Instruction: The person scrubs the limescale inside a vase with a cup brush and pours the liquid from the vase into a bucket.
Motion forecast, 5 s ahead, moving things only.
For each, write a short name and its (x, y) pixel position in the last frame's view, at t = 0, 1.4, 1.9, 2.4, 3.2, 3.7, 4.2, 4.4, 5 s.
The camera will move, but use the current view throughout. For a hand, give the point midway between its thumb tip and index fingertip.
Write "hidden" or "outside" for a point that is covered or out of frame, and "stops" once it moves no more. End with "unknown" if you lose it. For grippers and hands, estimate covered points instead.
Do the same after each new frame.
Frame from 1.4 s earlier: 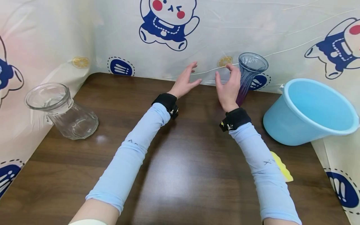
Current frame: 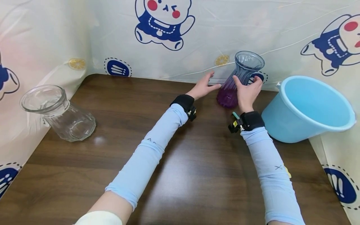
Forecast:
purple and blue glass vase: (240, 76) (241, 76) (240, 77) (239, 75) (224, 76) (211, 88) (199, 108) (195, 114) (192, 128)
left hand: (212, 78) (227, 81) (226, 81) (229, 79) (217, 79) (207, 90) (196, 114) (192, 119) (188, 133)
right hand: (240, 75) (237, 75) (235, 76) (233, 76) (218, 79) (207, 91) (193, 112) (189, 119) (184, 133)

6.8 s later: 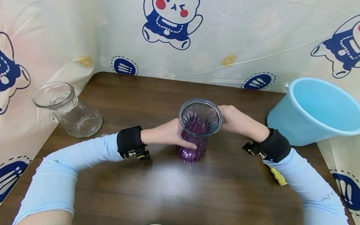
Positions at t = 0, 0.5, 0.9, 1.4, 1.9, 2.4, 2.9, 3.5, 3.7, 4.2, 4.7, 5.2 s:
cup brush with yellow sponge and teal handle: (273, 170) (273, 170) (273, 170) (273, 170) (264, 147) (265, 147) (274, 146) (269, 133) (269, 124) (267, 108) (283, 90) (286, 76)
right hand: (206, 122) (219, 109) (226, 107) (232, 113) (233, 118) (236, 117) (243, 112) (253, 93) (268, 82) (311, 67) (357, 69) (359, 55)

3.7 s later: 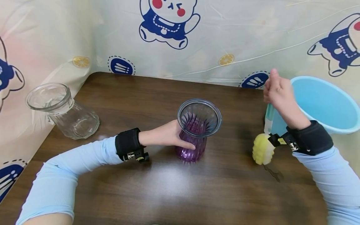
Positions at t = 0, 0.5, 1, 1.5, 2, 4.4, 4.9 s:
cup brush with yellow sponge and teal handle: (268, 125) (266, 108) (281, 90) (284, 75) (268, 80) hidden hidden
right hand: (266, 81) (309, 66) (353, 68) (356, 55) (342, 38) unknown

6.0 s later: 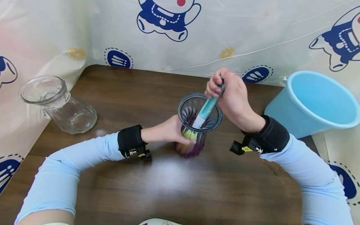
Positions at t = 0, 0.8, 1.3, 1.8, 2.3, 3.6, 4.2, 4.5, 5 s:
cup brush with yellow sponge and teal handle: (201, 119) (200, 121) (212, 109) (201, 117) (195, 121) (206, 111) (200, 120) (198, 120) (197, 113)
right hand: (215, 78) (212, 84) (244, 62) (222, 76) (205, 88) (218, 75) (190, 93) (186, 94) (178, 76)

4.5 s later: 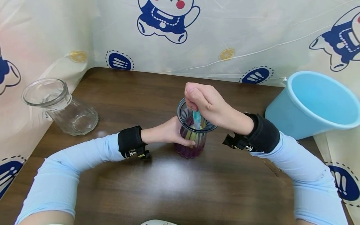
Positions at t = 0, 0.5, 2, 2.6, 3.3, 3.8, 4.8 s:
cup brush with yellow sponge and teal handle: (197, 121) (195, 114) (196, 122) (202, 110) (201, 112) (196, 122) (208, 105)
right hand: (184, 96) (176, 78) (182, 89) (204, 51) (203, 57) (192, 80) (230, 46)

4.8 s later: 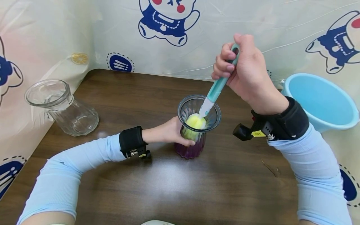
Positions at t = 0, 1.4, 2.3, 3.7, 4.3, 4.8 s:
cup brush with yellow sponge and teal handle: (208, 105) (201, 116) (201, 115) (205, 113) (197, 123) (198, 122)
right hand: (229, 48) (222, 72) (223, 73) (224, 82) (196, 105) (197, 102)

